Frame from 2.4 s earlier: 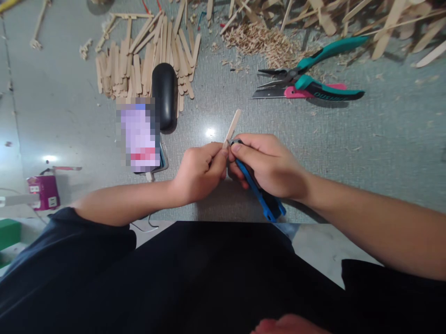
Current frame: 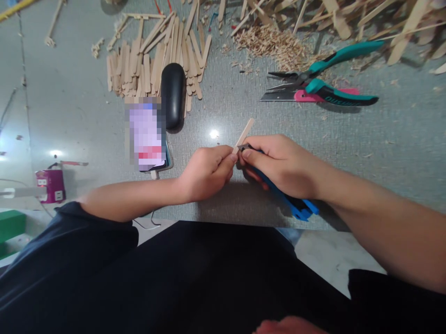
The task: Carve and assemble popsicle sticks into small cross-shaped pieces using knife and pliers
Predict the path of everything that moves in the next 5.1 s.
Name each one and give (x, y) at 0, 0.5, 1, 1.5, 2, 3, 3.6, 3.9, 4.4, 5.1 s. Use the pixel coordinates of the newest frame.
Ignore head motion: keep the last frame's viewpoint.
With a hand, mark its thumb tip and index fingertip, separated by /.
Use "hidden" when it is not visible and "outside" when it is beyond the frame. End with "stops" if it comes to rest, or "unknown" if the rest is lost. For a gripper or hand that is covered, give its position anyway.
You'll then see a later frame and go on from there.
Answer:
wooden popsicle stick: (242, 138) (241, 134) (243, 136) (240, 133) (240, 135) (241, 133) (242, 136) (243, 132) (239, 127) (237, 152)
blue utility knife: (275, 188) (270, 185) (273, 187) (268, 184) (266, 187) (268, 187) (269, 192) (273, 188) (279, 170) (286, 149)
left hand: (236, 156)/(224, 178) (236, 151)/(230, 172) (235, 153)/(226, 175) (236, 152)/(232, 170) (236, 153)/(230, 173) (237, 153)/(230, 171) (235, 156)/(227, 174) (238, 151)/(231, 170) (234, 142)/(238, 156) (227, 155)/(221, 164)
right hand: (224, 153)/(248, 170) (232, 150)/(247, 165) (226, 154)/(246, 169) (237, 149)/(246, 165) (236, 148)/(245, 165) (228, 148)/(243, 165) (230, 154)/(243, 170) (235, 152)/(246, 167) unknown

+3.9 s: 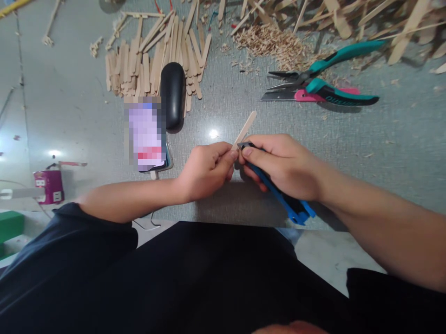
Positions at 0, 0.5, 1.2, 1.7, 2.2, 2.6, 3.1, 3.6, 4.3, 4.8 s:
wooden popsicle stick: (243, 132) (239, 126) (237, 152) stops
blue utility knife: (274, 188) (280, 170) (286, 149) (286, 148) (286, 147) (286, 146) (285, 142) (287, 144) stops
left hand: (238, 151)/(231, 170) (235, 142)/(238, 156) (228, 155)/(221, 164) (227, 156)/(219, 164) (228, 157)/(219, 163) (228, 155)/(221, 162) (226, 153)/(222, 166) (225, 154)/(221, 165) (226, 154)/(223, 164) (228, 156)/(221, 160)

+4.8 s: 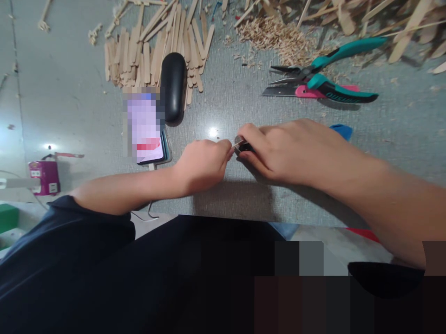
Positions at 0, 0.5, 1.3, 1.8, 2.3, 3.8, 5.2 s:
blue utility knife: (289, 140) (286, 147) (283, 149) (283, 152) (283, 153) (279, 145) (289, 148)
left hand: (227, 151)/(220, 156) (215, 160)/(215, 163) (215, 159)/(215, 163) (221, 155)/(215, 166) (212, 161)/(213, 165) (222, 157)/(214, 161) (225, 154)/(218, 163)
right hand: (241, 151)/(243, 141) (239, 155)/(244, 143) (238, 152)/(249, 138) (236, 153)/(249, 146) (237, 156)/(249, 150) (239, 153)/(249, 144) (260, 155)/(268, 158)

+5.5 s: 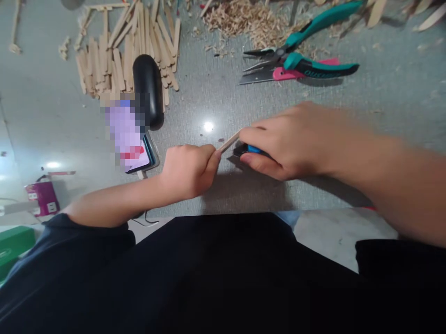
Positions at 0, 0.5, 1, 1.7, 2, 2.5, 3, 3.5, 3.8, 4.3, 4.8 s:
blue utility knife: (268, 148) (273, 137) (273, 138) (271, 138) (272, 136) (271, 136) (272, 141) (273, 134) (265, 139) (272, 136) (272, 136)
left hand: (217, 152)/(205, 167) (218, 154)/(204, 167) (220, 154)/(205, 168) (218, 154)/(204, 167) (219, 154)/(205, 167) (219, 153)/(205, 165) (208, 159)/(203, 166) (220, 155)/(205, 164) stops
right hand: (238, 153)/(247, 147) (233, 152)/(245, 144) (233, 154)/(244, 144) (230, 156)/(241, 145) (232, 155)/(239, 146) (230, 155)/(237, 145) (229, 151)/(238, 142) (230, 153)/(241, 142) (234, 152)/(247, 145) (229, 156)/(238, 147) (229, 154)/(239, 144)

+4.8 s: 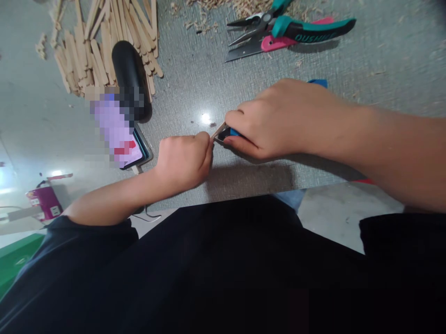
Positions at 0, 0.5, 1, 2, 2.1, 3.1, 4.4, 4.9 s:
wooden popsicle stick: (217, 133) (217, 134) (217, 132) (212, 125) (212, 124) (208, 107) (233, 133) (236, 138)
blue utility knife: (266, 115) (266, 114) (267, 114) (265, 127) (265, 127) (236, 121) (251, 138) (287, 92)
left hand: (210, 142)/(200, 150) (210, 142)/(200, 151) (210, 141)/(200, 154) (207, 143)/(197, 150) (206, 143)/(197, 150) (217, 131)/(200, 152) (217, 152)/(200, 171) (212, 158)/(207, 169)
right hand: (223, 140)/(233, 129) (222, 140)/(232, 130) (224, 139)/(234, 129) (217, 140)/(224, 129) (216, 139)/(225, 129) (207, 130)/(217, 111) (215, 145)/(243, 133) (234, 116)/(269, 100)

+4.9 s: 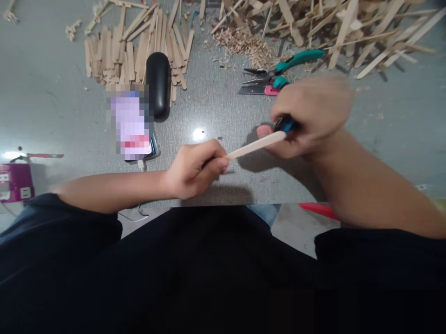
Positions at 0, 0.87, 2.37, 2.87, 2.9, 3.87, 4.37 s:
wooden popsicle stick: (251, 148) (224, 128) (223, 141) stops
blue utility knife: (286, 124) (257, 136) (268, 138) (269, 137) (269, 137) (268, 137) (266, 144)
left hand: (229, 159)/(219, 170) (237, 141)/(220, 148) (213, 150)/(209, 153) (213, 150)/(209, 153) (214, 150)/(209, 153) (213, 151)/(209, 154) (209, 152)/(207, 153)
right hand: (246, 133)/(271, 128) (221, 146)/(240, 148) (228, 150)/(238, 141) (227, 150)/(238, 142) (227, 150)/(238, 142) (229, 150)/(235, 145) (224, 151)/(230, 143)

